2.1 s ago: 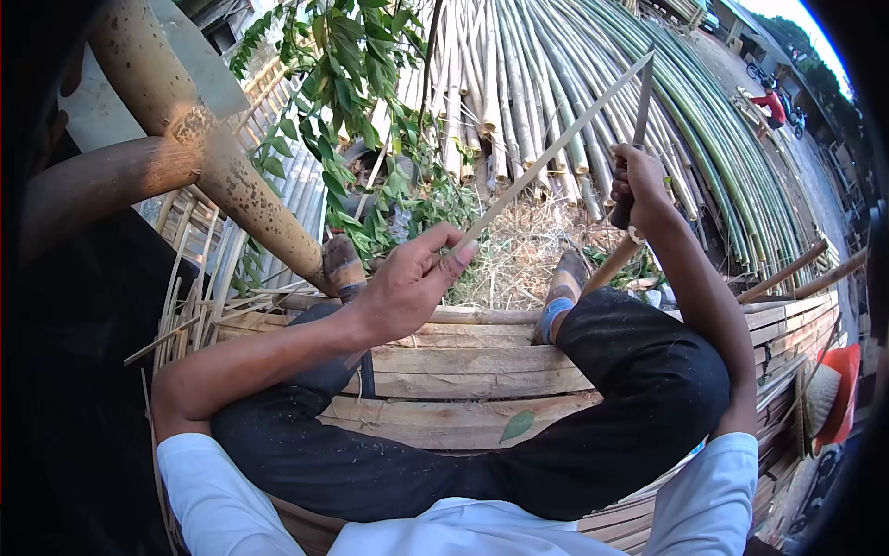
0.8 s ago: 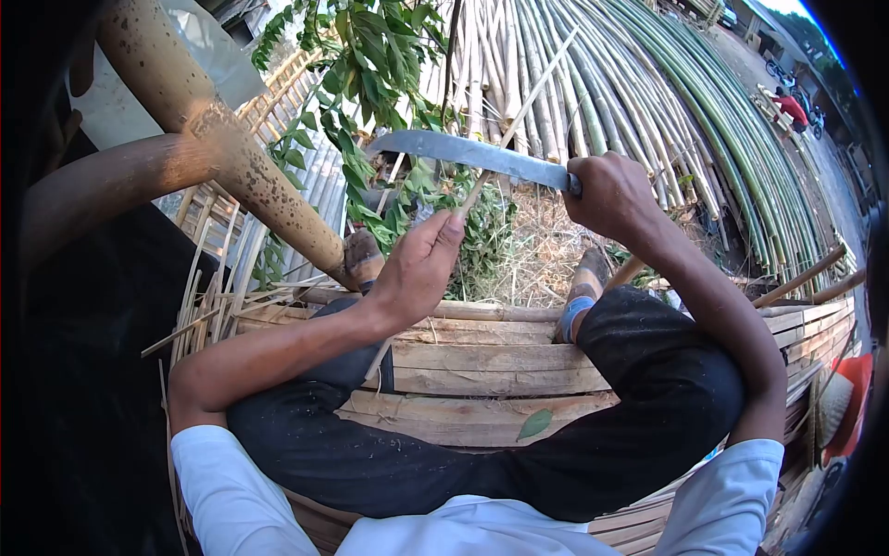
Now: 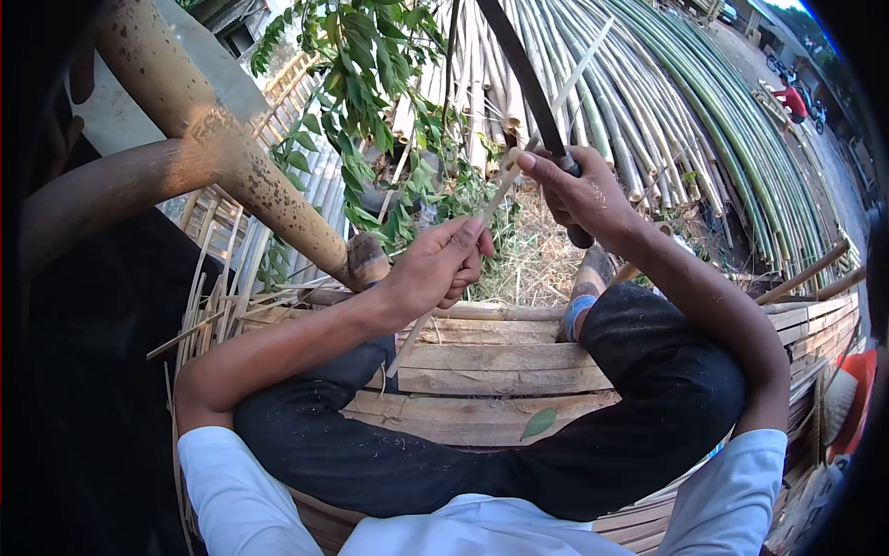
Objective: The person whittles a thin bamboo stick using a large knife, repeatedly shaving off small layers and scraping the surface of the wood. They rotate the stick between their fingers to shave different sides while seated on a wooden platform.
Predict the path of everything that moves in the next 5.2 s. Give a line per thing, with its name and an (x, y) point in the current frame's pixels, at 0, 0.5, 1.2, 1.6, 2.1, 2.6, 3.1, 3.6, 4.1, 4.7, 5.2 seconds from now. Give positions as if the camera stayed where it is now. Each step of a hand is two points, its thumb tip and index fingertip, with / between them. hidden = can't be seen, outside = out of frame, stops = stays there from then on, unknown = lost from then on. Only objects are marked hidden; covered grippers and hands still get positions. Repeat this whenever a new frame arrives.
thin bamboo stick: (501, 192) (512, 173) (496, 152) (500, 167) (506, 155) (502, 151) (502, 156) (522, 152) (513, 141) (512, 139) (519, 150)
large knife with dark handle: (539, 108) (573, 107) (441, 212) (557, 104) (439, 217) (457, 201) (622, 113) (522, 114) (459, 129) (454, 201) (617, 155)
left hand: (472, 214)/(483, 248) (469, 218)/(470, 255) (466, 218)/(463, 244) (459, 220)/(462, 252) (471, 219)/(471, 246) (463, 210)/(464, 244) (464, 207)/(465, 245) (472, 214)/(474, 256) (469, 212)/(471, 241) (467, 211)/(473, 236) (471, 223)/(471, 251)
right hand: (520, 158)/(525, 185) (553, 145)/(550, 173) (545, 213)/(545, 210) (598, 165)/(609, 184) (533, 228)/(540, 222) (553, 208)/(555, 203) (599, 145)/(609, 175) (499, 180)/(506, 201) (505, 201)/(532, 214) (551, 202)/(550, 197) (601, 162)/(616, 192)

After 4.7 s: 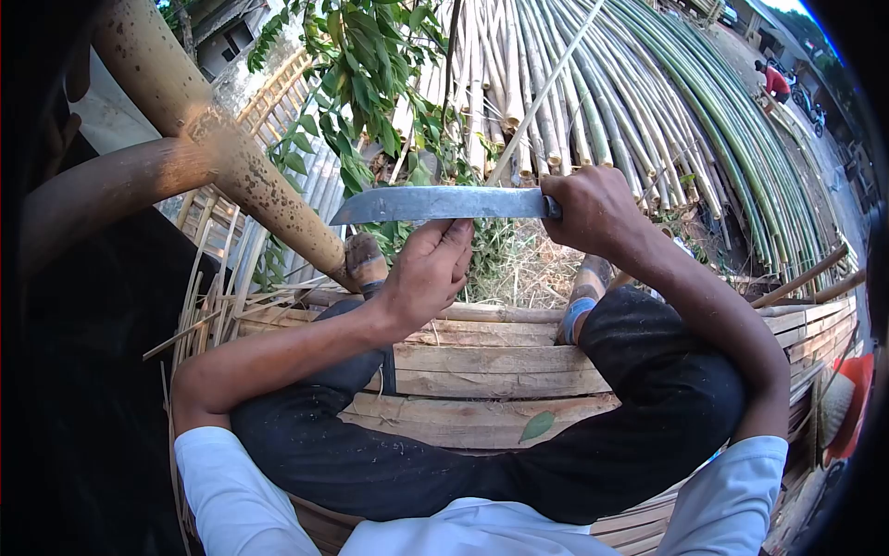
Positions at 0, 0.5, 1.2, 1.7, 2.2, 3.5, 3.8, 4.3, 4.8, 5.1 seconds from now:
thin bamboo stick: (515, 142) (523, 153) (516, 148) (523, 152) (520, 149) (520, 155) (510, 153) (516, 161) (534, 162) (527, 153)
large knife with dark handle: (454, 203) (619, 158) (466, 187) (641, 117) (443, 214) (434, 219) (444, 203) (535, 121) (610, 117) (443, 223)
left hand: (469, 215)/(474, 241) (473, 227)/(472, 255) (469, 218)/(468, 246) (476, 216)/(477, 244) (483, 226)/(478, 250) (472, 235)/(465, 265) (472, 220)/(472, 245) (470, 227)/(468, 250) (479, 226)/(475, 251) (470, 226)/(473, 252)
right hand: (553, 206)/(552, 201) (603, 165)/(619, 195) (563, 202)/(563, 196) (617, 152)/(627, 184) (546, 226)/(548, 217) (535, 229)/(538, 220) (548, 217)/(548, 208) (593, 178)/(599, 185) (588, 159)/(602, 186) (542, 227)/(545, 219)

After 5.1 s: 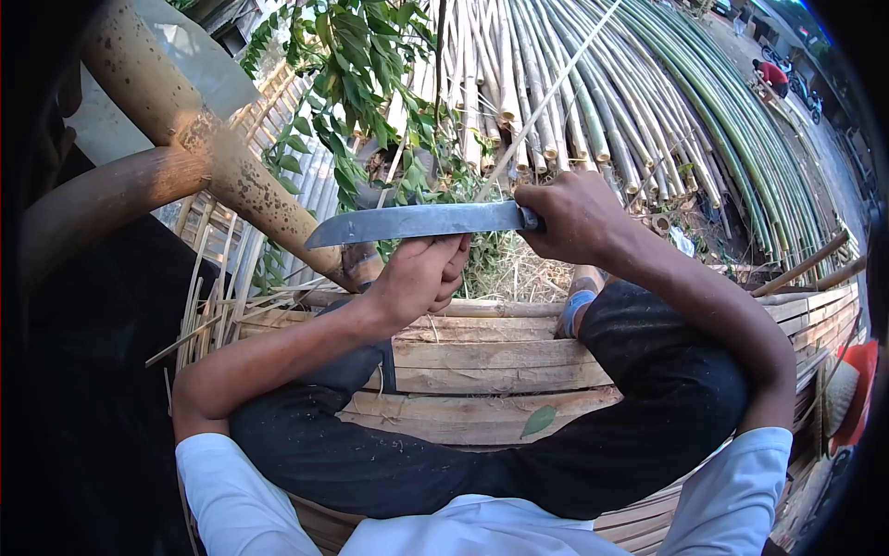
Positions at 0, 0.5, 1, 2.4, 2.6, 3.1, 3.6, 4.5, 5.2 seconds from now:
thin bamboo stick: (514, 146) (517, 146) (531, 157) (519, 152) (530, 138) (525, 138) (530, 138) (522, 135) (540, 147)
large knife with dark handle: (433, 220) (467, 170) (644, 129) (614, 106) (445, 189) (436, 200) (448, 196) (501, 148) (658, 137)
right hand: (534, 219)/(536, 212) (561, 192)/(564, 191) (612, 148)/(624, 165) (588, 146)/(602, 172) (539, 215)/(548, 210) (545, 207)/(543, 198) (552, 198)/(551, 190) (586, 182)/(585, 177) (636, 157)/(642, 171)

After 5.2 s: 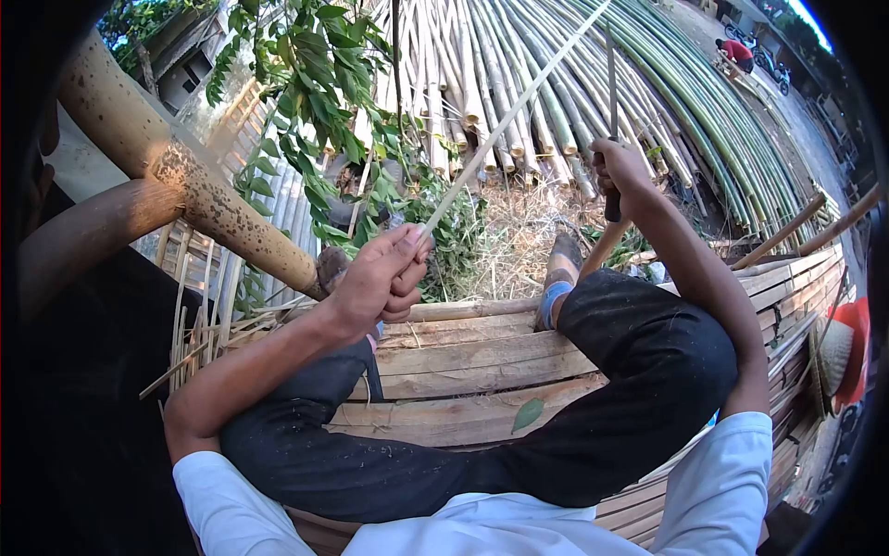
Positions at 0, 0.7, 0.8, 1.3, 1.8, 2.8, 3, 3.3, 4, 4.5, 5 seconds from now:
thin bamboo stick: (488, 145) (480, 137) (466, 142) (458, 148) (476, 148) (452, 146) (453, 158) (478, 149) (465, 155) (456, 166) (457, 155)
large knife with dark handle: (613, 122) (410, 219) (394, 224) (413, 200) (612, 119) (422, 191) (493, 101) (602, 108) (409, 192) (468, 142) (566, 115)
right hand: (593, 144)/(599, 157) (501, 216)/(502, 206) (490, 218)/(489, 208) (507, 195)/(508, 190) (585, 132)/(592, 150) (514, 190)/(513, 185) (546, 161)/(556, 169) (573, 130)/(582, 145) (504, 202)/(506, 197) (537, 177)/(548, 179) (545, 152)/(560, 165)

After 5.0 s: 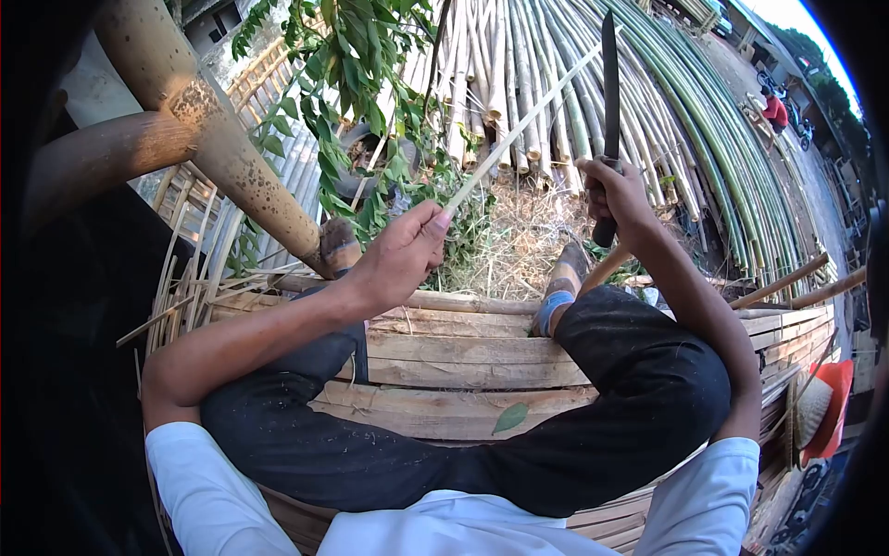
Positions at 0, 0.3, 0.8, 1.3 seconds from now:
large knife with dark handle: (611, 131) (454, 183) (464, 163) (597, 137)
right hand: (583, 162)/(595, 178) (535, 208)/(545, 203) (545, 202)/(551, 206) (575, 175)/(589, 193)

